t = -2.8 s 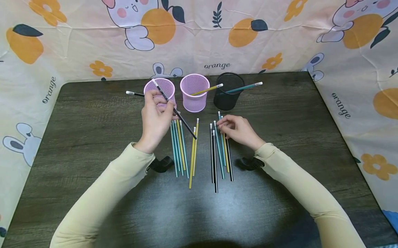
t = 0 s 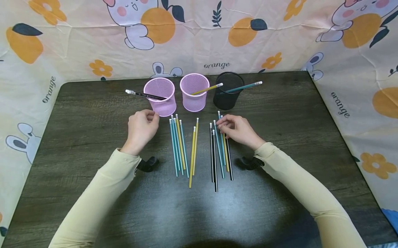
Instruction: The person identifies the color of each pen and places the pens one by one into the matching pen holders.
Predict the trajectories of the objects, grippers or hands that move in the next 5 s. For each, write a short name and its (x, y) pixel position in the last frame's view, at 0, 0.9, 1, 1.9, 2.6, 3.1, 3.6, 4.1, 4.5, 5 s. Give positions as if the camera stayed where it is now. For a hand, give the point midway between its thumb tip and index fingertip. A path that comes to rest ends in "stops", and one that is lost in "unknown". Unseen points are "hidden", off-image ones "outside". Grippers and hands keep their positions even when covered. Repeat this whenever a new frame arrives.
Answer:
yellow pencil: (195, 147) (195, 147) (195, 147) (194, 146) (199, 147) (199, 141) (202, 124) (207, 100) (219, 84) (220, 84)
left hand: (155, 114) (167, 131) (169, 131) stops
right hand: (219, 126) (205, 133) (203, 135) (194, 136) (193, 136) (194, 130) (200, 114) (206, 95) (218, 83) (221, 83)

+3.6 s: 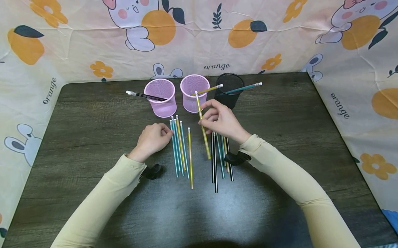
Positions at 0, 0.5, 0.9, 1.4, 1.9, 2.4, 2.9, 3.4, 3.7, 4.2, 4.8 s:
yellow pencil: (203, 125) (207, 101) (219, 86) (220, 85) (210, 91) (203, 94) stops
right hand: (200, 115) (207, 97) (219, 85) (221, 85) (212, 93) (210, 101) (214, 114) (218, 125) (219, 129) (219, 135) (222, 137)

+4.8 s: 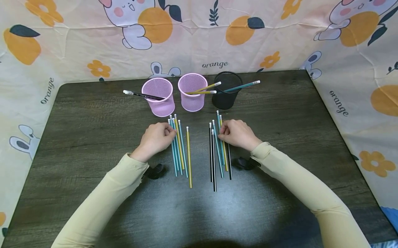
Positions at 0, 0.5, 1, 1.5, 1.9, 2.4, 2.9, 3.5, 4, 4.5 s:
teal pencil: (221, 138) (219, 137) (219, 137) (221, 127) (222, 118) (230, 106) (239, 93) (254, 79) (257, 76) (248, 88)
right hand: (221, 136) (220, 136) (219, 137) (219, 127) (222, 119) (228, 104) (236, 92) (250, 77) (253, 74) (242, 86)

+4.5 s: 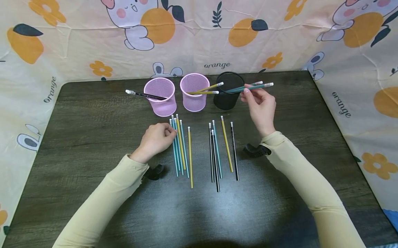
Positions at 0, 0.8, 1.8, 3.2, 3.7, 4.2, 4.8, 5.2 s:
black pencil: (234, 152) (234, 152) (234, 152) (234, 152) (234, 152) (234, 151) (228, 145) (227, 145)
yellow pencil: (227, 144) (227, 144) (227, 144) (227, 144) (227, 144) (226, 166) (214, 126) (211, 141)
left hand: (175, 133) (175, 133) (186, 130) (226, 134) (236, 144) (236, 146) (230, 147) (231, 148)
right hand: (245, 86) (241, 90) (242, 102) (241, 109) (241, 110) (242, 111) (241, 114) (241, 114)

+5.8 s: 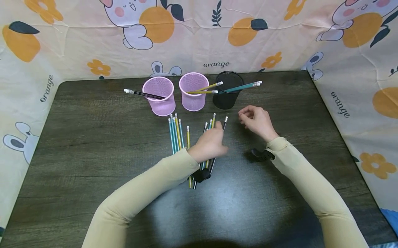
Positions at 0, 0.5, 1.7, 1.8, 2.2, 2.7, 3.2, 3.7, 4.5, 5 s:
black pencil: (218, 145) (206, 139) (176, 110) (173, 106) (157, 94) (140, 82) (130, 79) (140, 86) (145, 94) (145, 94)
left hand: (223, 137) (207, 131) (176, 104) (173, 102) (157, 90) (142, 82) (135, 78) (145, 89) (150, 102) (160, 120)
right hand: (240, 114) (240, 115) (239, 116) (238, 116) (239, 116) (239, 116) (238, 117) (238, 117) (235, 117) (232, 118)

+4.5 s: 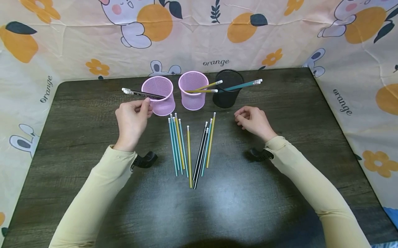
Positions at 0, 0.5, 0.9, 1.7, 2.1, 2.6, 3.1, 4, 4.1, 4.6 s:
yellow pencil: (211, 140) (211, 140) (211, 140) (210, 139) (220, 138) (222, 138) (219, 135) (209, 116) (208, 112) (208, 97)
left hand: (149, 102) (160, 120) (163, 128) stops
right hand: (236, 116) (232, 117) (227, 120) (213, 124) (213, 123) (213, 124) (212, 119) (208, 104) (208, 100) (211, 84)

